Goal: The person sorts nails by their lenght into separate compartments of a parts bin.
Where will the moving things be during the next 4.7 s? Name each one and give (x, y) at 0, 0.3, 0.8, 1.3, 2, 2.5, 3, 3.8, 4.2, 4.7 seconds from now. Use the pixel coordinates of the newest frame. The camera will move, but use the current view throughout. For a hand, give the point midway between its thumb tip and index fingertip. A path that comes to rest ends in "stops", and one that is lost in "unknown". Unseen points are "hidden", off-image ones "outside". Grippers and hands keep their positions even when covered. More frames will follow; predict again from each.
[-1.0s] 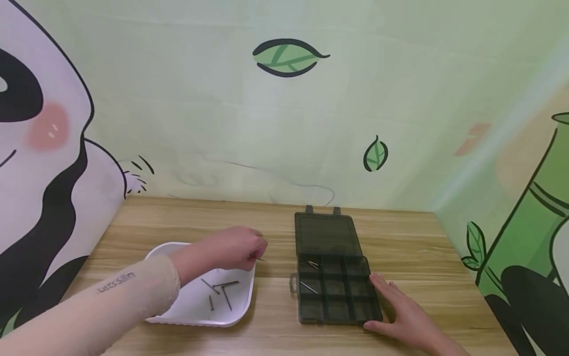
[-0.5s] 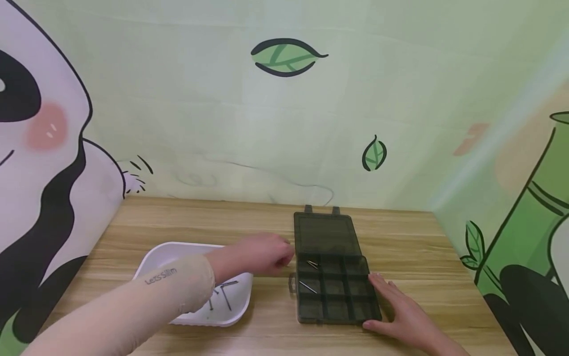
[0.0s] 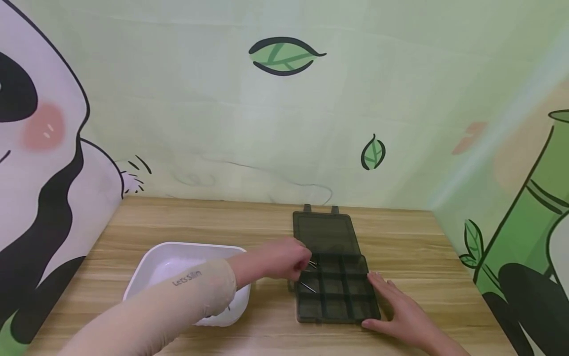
long steel nail: (307, 271) (312, 275) (317, 281) (314, 283) (310, 286) stops
left hand: (293, 262) (298, 265) (306, 269) (306, 270) (297, 259) (272, 251) (242, 244) (215, 257) (214, 263) (218, 266)

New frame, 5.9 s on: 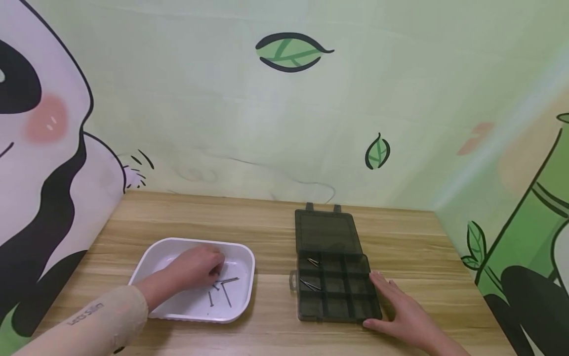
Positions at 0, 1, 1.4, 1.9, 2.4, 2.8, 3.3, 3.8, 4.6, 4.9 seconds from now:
short steel nail: (226, 261) (248, 252) (280, 255) (307, 260) (314, 263) (313, 262) stops
left hand: (216, 265) (243, 246) (275, 247) (296, 249) (303, 253) (299, 253) (291, 247) (272, 244) (228, 247) (217, 252)

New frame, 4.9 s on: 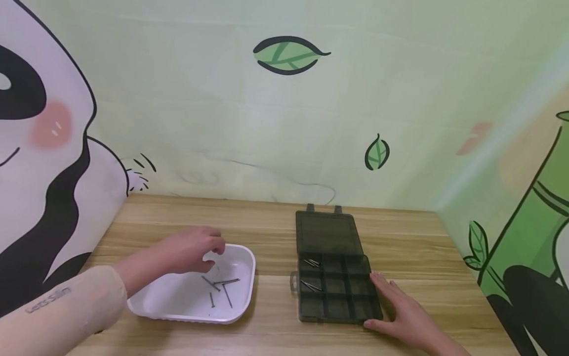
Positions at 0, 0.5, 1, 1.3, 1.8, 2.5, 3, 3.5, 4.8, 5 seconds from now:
long steel nail: (211, 284) (211, 284) (211, 284) (211, 284) (211, 284) (214, 280) (225, 264) (263, 258) (315, 277) (317, 279)
left hand: (218, 254) (210, 265) (210, 271) (210, 273) (208, 273) (208, 271) (216, 257) (250, 249) (300, 262) (302, 263)

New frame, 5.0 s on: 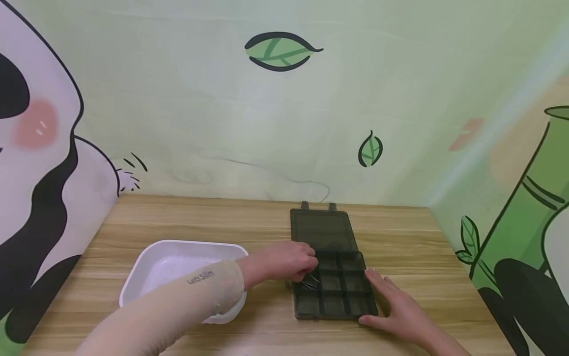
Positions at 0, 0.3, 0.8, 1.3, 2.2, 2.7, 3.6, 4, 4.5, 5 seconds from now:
left hand: (297, 261) (298, 264) (291, 253) (272, 249) (223, 252) (209, 264) (211, 271) (213, 273) (214, 269) (216, 268)

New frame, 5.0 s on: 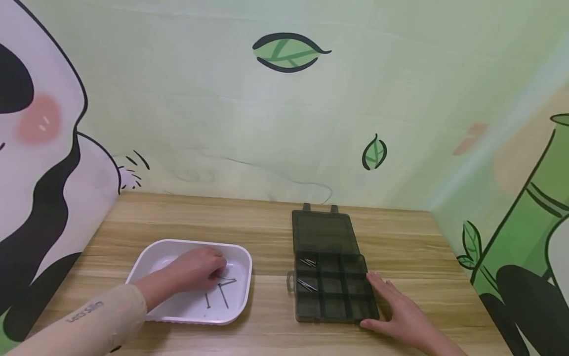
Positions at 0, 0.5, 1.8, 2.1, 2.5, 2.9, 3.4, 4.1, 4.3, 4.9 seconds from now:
long steel nail: (224, 279) (224, 271) (290, 260) (300, 264) (308, 269) (310, 274) (309, 279) stops
left hand: (218, 268) (215, 263) (275, 248) (284, 250) (293, 256) (296, 259) (297, 261) (294, 258) (293, 259) (294, 266)

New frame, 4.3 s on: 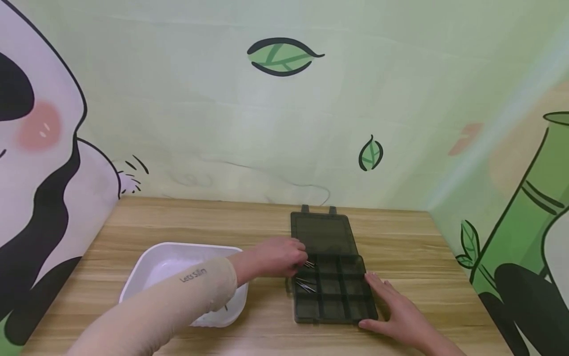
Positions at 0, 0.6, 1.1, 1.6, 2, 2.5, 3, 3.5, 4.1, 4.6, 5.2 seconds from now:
short steel nail: (206, 303) (206, 303) (206, 303) (206, 303) (206, 303) (206, 303) (206, 303) (206, 303) (207, 303) (209, 301) (237, 268)
left hand: (291, 260) (293, 267) (287, 263) (276, 254) (257, 249) (226, 254) (209, 272) (207, 284) (204, 289) (205, 288) (230, 260)

